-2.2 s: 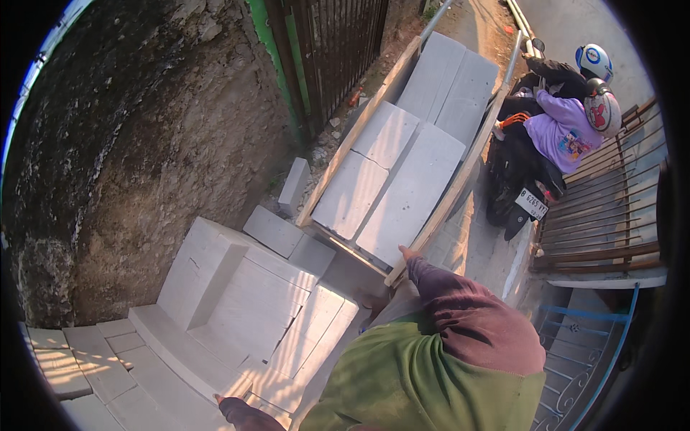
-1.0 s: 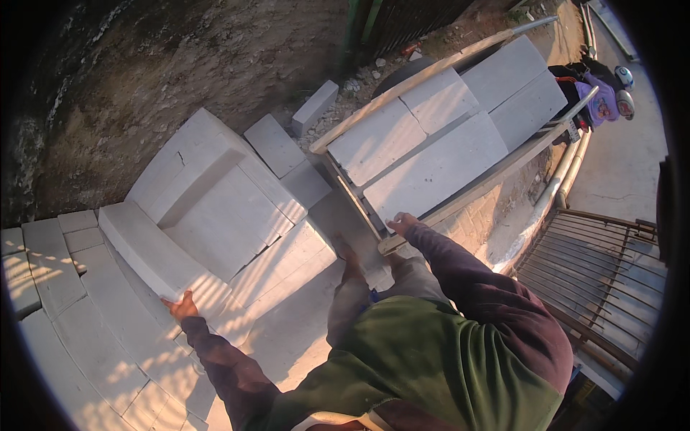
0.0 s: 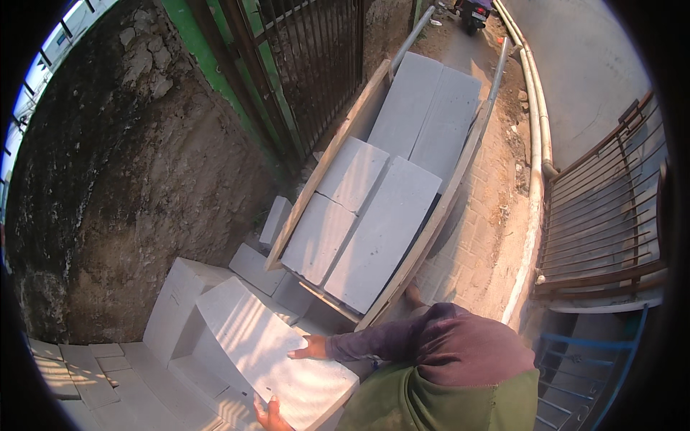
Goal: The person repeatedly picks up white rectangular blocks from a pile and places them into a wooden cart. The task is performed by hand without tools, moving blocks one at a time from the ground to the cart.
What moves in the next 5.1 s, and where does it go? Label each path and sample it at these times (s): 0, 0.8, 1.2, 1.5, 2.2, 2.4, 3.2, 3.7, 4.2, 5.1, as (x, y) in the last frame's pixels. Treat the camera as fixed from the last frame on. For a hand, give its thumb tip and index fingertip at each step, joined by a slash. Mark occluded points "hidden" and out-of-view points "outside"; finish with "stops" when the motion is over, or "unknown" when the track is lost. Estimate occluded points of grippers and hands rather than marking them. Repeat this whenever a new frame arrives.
long white block: (275, 350) (466, 69) (441, 73) (424, 80) (404, 102) (407, 102) (426, 59) stops
left hand: (274, 399)/(265, 389) (414, 109)/(404, 101) (397, 108)/(387, 105) (389, 171)/(367, 164) (375, 264)/(349, 267) (412, 240)/(386, 242) (345, 252)/(338, 258) outside (215, 391)/(208, 405) (241, 421)/(240, 428)
right hand: (292, 355)/(294, 344) (450, 107)/(450, 108) (431, 108)/(443, 112) (413, 119)/(434, 120) (439, 83)/(453, 93) (440, 64)/(445, 74) (308, 210)/(309, 208) (266, 281)/(269, 277) (243, 294)/(245, 287) (204, 376)/(194, 361)

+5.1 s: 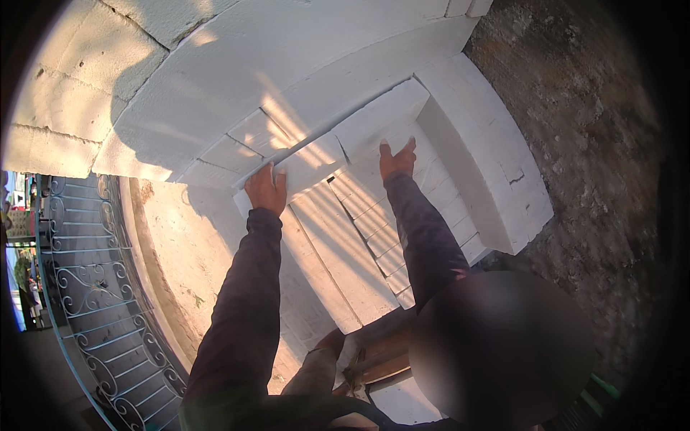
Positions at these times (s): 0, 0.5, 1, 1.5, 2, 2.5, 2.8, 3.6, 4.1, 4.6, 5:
larger broken white block piece: (296, 172) (310, 194) (308, 236) (318, 349) outside outside outside outside stops
smaller broken white block piece: (379, 116) (391, 123) (404, 170) (467, 372) outside outside outside outside stops
left hand: (287, 173)/(274, 161) (256, 215)/(253, 217) (257, 267)/(264, 259) (251, 359)/(253, 336) outside outside outside outside outside outside outside
right hand: (385, 145)/(413, 138) (366, 133)/(408, 125) (383, 191)/(431, 181) (434, 392)/(472, 387) outside outside outside outside outside outside outside

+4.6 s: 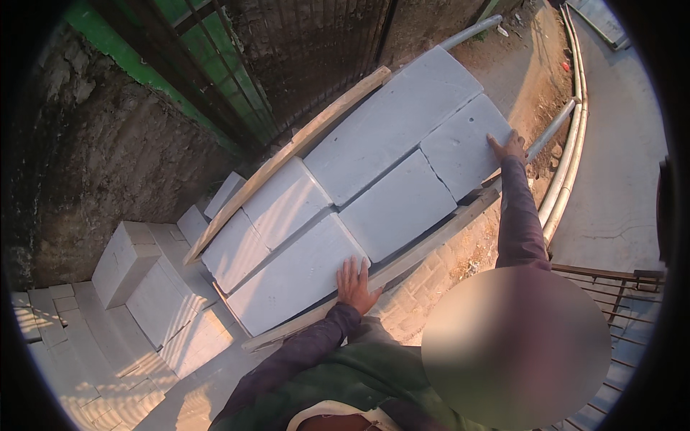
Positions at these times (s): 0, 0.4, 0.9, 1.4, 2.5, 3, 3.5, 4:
long white block: (132, 272) (132, 272) (132, 272) (132, 272) (133, 291) (148, 297) (185, 287) (373, 219)
left hand: (381, 290)/(364, 261) (360, 290)/(336, 268) (236, 336)/(239, 341) (161, 396)/(167, 403) outside (127, 429)/outside (161, 388)/(165, 389) (290, 215)/(298, 203)
right hand: (487, 138)/(516, 131) (450, 143)/(474, 129) (295, 329)/(300, 323) (196, 293)/(197, 285) (141, 294)/(134, 269) (156, 308)/(150, 292) (183, 295)/(173, 272) (474, 188)/(446, 116)

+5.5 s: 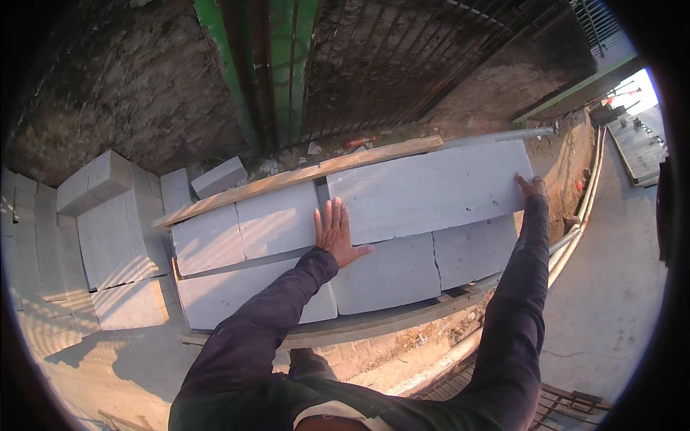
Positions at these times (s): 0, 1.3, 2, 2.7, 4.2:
larger broken white block piece: (75, 196) (75, 196) (77, 196) (73, 199) (96, 230)
smaller broken white block piece: (108, 180) (108, 180) (108, 179) (106, 206) (123, 234)
left hand: (368, 244)/(342, 206) (94, 223)/(98, 235) (87, 186)/(85, 204) (98, 191)/(89, 179) (94, 220)/(89, 238)
right hand: (518, 176)/(534, 179) (130, 173)/(149, 163) (119, 172)/(131, 162) (126, 217)/(125, 196) (138, 230)/(145, 236)

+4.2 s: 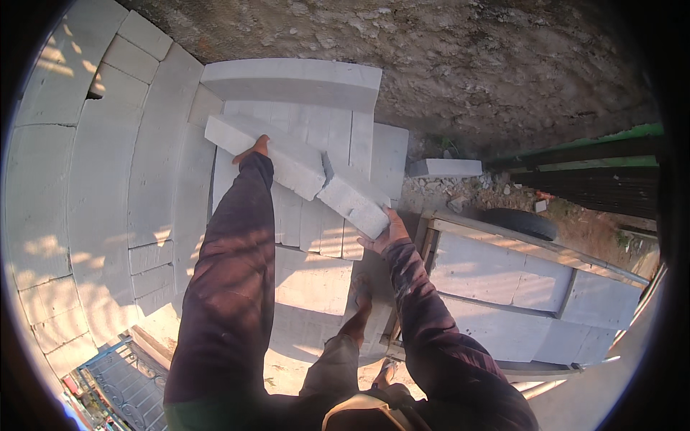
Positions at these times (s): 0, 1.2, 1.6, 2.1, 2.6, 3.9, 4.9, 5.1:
larger broken white block piece: (266, 154) (541, 373) (578, 381) (584, 375) (590, 363) (582, 351) stops
smaller broken white block piece: (354, 198) (571, 391) (576, 421) (599, 392) (614, 366) (610, 340) (604, 346) (604, 346)
left hand: (268, 138)/(239, 156) (515, 377)/(515, 354) (574, 375)/(571, 356) (588, 367)/(576, 360) (596, 355)/(586, 345) (575, 355)/(579, 338) (572, 374)/(576, 367) (581, 371)/(585, 365)
right hand: (385, 205)/(374, 208) (561, 406)/(571, 383) (571, 428)/(575, 417) (603, 394)/(601, 389) (620, 366)/(619, 358) (616, 341)/(616, 331) (506, 400)/(506, 399) (505, 409)/(504, 409)

